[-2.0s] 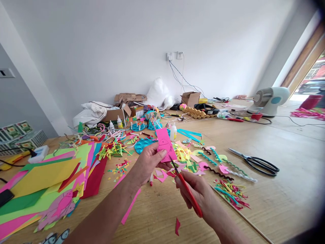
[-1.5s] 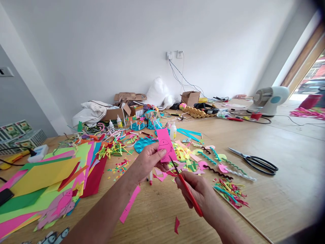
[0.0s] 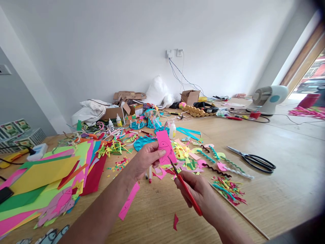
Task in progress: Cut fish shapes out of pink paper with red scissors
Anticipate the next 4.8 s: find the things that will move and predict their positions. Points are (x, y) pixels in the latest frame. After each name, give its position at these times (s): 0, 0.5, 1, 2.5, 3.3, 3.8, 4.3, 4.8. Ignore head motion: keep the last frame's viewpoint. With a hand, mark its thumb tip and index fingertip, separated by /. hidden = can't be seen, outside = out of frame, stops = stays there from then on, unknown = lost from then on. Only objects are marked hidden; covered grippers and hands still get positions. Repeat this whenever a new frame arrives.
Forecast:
red-handled scissors: (185, 186) (183, 186) (184, 186) (187, 186) (184, 184) (186, 185) (191, 185) (188, 192)
pink paper piece with fish drawing: (165, 147) (167, 148) (167, 152) (168, 155) (169, 157) (170, 158) (174, 158) (167, 167)
left hand: (169, 151)/(166, 155) (173, 151)/(172, 149) (177, 155)/(172, 160) (176, 156)/(175, 161) (174, 152)/(171, 157) (175, 153)/(172, 155) (168, 144)/(171, 148) (170, 162)/(169, 167)
right hand: (172, 177)/(181, 192) (175, 174)/(174, 190) (177, 172)/(173, 188) (177, 173)/(177, 189) (175, 171)/(175, 189) (177, 171)/(177, 186) (182, 171)/(180, 187) (174, 177)/(177, 193)

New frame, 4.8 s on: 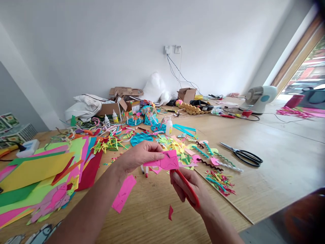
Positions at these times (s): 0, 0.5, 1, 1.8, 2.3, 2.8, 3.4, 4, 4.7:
red-handled scissors: (184, 184) (183, 186) (182, 184) (181, 184) (181, 184) (182, 185) (199, 163) (198, 151) (182, 172)
pink paper piece with fish drawing: (164, 161) (163, 162) (168, 161) (170, 164) (171, 164) (172, 166) (167, 175) (174, 154) (159, 142)
left hand: (167, 156)/(166, 160) (166, 158)/(165, 164) (172, 157)/(168, 160) (177, 156)/(174, 161) (177, 157)/(173, 162) (179, 161)/(174, 165) (175, 171)/(163, 171) (168, 144)/(165, 141) (169, 143)/(167, 145)
right hand: (170, 171)/(173, 185) (169, 173)/(172, 187) (173, 172)/(173, 187) (174, 172)/(172, 187) (174, 171)/(171, 186) (175, 172)/(173, 188) (184, 164)/(186, 166) (182, 152)/(187, 151) (174, 162)/(177, 177)

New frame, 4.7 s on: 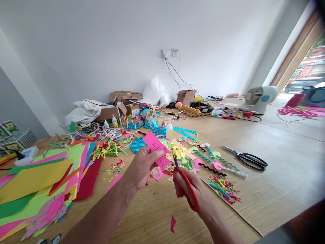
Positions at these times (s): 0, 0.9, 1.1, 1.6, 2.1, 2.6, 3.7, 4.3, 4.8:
red-handled scissors: (183, 180) (184, 186) (185, 186) (186, 187) (186, 187) (187, 188) (183, 190) stops
pink paper piece with fish drawing: (157, 150) (160, 153) (161, 153) (161, 154) (163, 154) (163, 155) (164, 159) (168, 162) (167, 163)
left hand: (168, 151)/(166, 152) (172, 154)/(170, 160) (173, 154)/(169, 159) (173, 155)/(170, 160) (174, 157)/(173, 162) (175, 158)/(174, 162) (174, 157)/(169, 164) (175, 158)/(175, 159) (173, 159)/(174, 164)
right hand: (174, 170)/(179, 186) (171, 175)/(176, 192) (171, 174)/(175, 191) (173, 176)/(176, 193) (172, 178)/(180, 193) (173, 180)/(181, 196) (174, 178)/(173, 193) stops

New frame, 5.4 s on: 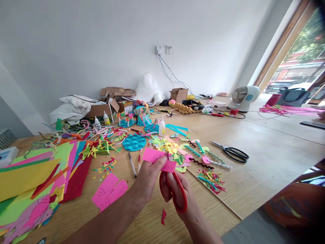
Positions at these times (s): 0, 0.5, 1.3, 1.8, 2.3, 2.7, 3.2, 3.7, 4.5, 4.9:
red-handled scissors: (172, 184) (173, 184) (185, 157) (184, 156) (191, 153) (190, 157) (179, 182) (190, 163) (183, 157) (176, 182)
pink paper piece with fish drawing: (159, 159) (159, 159) (161, 159) (161, 161) (171, 157) (162, 161) (159, 158) (162, 172) (161, 159) (156, 154)
left hand: (165, 156)/(166, 161) (165, 155)/(165, 157) (171, 157)/(170, 157) (165, 153)/(162, 152) (168, 161)/(168, 160) (168, 157)/(162, 162) (162, 153)/(163, 160) (166, 172)/(164, 179) (170, 161)/(165, 166) (168, 155)/(166, 158)
right hand: (166, 171)/(163, 187) (166, 172)/(167, 190) (171, 160)/(176, 157) (171, 160)/(176, 156) (176, 157)/(182, 155) (177, 156)/(178, 161) (169, 170)/(166, 184) (175, 166)/(178, 162) (169, 159)/(174, 159) (168, 171)/(171, 187)

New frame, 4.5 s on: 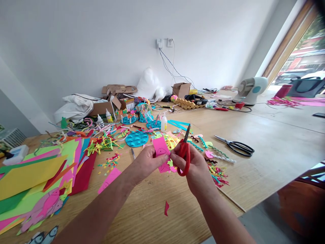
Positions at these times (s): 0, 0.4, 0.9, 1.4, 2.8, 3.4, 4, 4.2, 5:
red-handled scissors: (184, 151) (177, 175) (177, 177) (177, 177) (180, 181) stops
pink paper piece with fish drawing: (162, 153) (158, 149) (157, 149) (157, 149) (156, 152) (156, 153) (156, 153) (157, 153) (160, 153)
left hand: (172, 155)/(167, 160) (169, 149)/(168, 153) (169, 149)/(167, 154) (170, 150)/(168, 153) (168, 157)/(168, 160) (168, 158)/(168, 161) (165, 159)/(168, 161) (165, 158)/(167, 160) (166, 156)/(163, 160)
right hand: (170, 153)/(176, 153) (169, 165)/(173, 180) (167, 166)/(171, 181) (167, 167)/(170, 181) (167, 173)/(171, 187) (168, 174)/(171, 189) (168, 178)/(174, 192) (168, 177)/(174, 191) (169, 173)/(171, 187)

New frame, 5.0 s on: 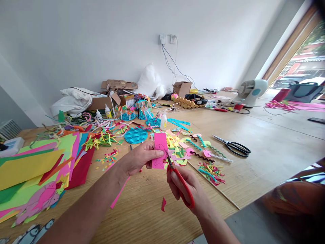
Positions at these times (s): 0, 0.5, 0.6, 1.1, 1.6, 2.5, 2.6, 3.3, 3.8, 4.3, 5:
pink paper piece with fish drawing: (160, 150) (160, 150) (160, 150) (160, 150) (161, 152) (162, 154) (162, 154) (163, 157) (164, 159) (162, 161) (162, 164)
left hand: (167, 153)/(163, 157) (167, 153)/(163, 158) (167, 152)/(163, 157) (167, 152)/(164, 156) (168, 153)/(164, 158) (168, 155)/(165, 159) (168, 153)/(167, 157) (169, 156)/(169, 160) (171, 157)/(171, 160) (170, 159)/(172, 161) (170, 165)/(173, 169)
right hand: (169, 170)/(170, 184) (168, 169)/(170, 183) (168, 169)/(170, 184) (168, 169)/(170, 183) (168, 170)/(171, 184) (167, 172)/(173, 185) (168, 171)/(173, 184) (170, 170)/(173, 185) (169, 172)/(172, 185) (167, 173)/(175, 187) (169, 176)/(176, 190)

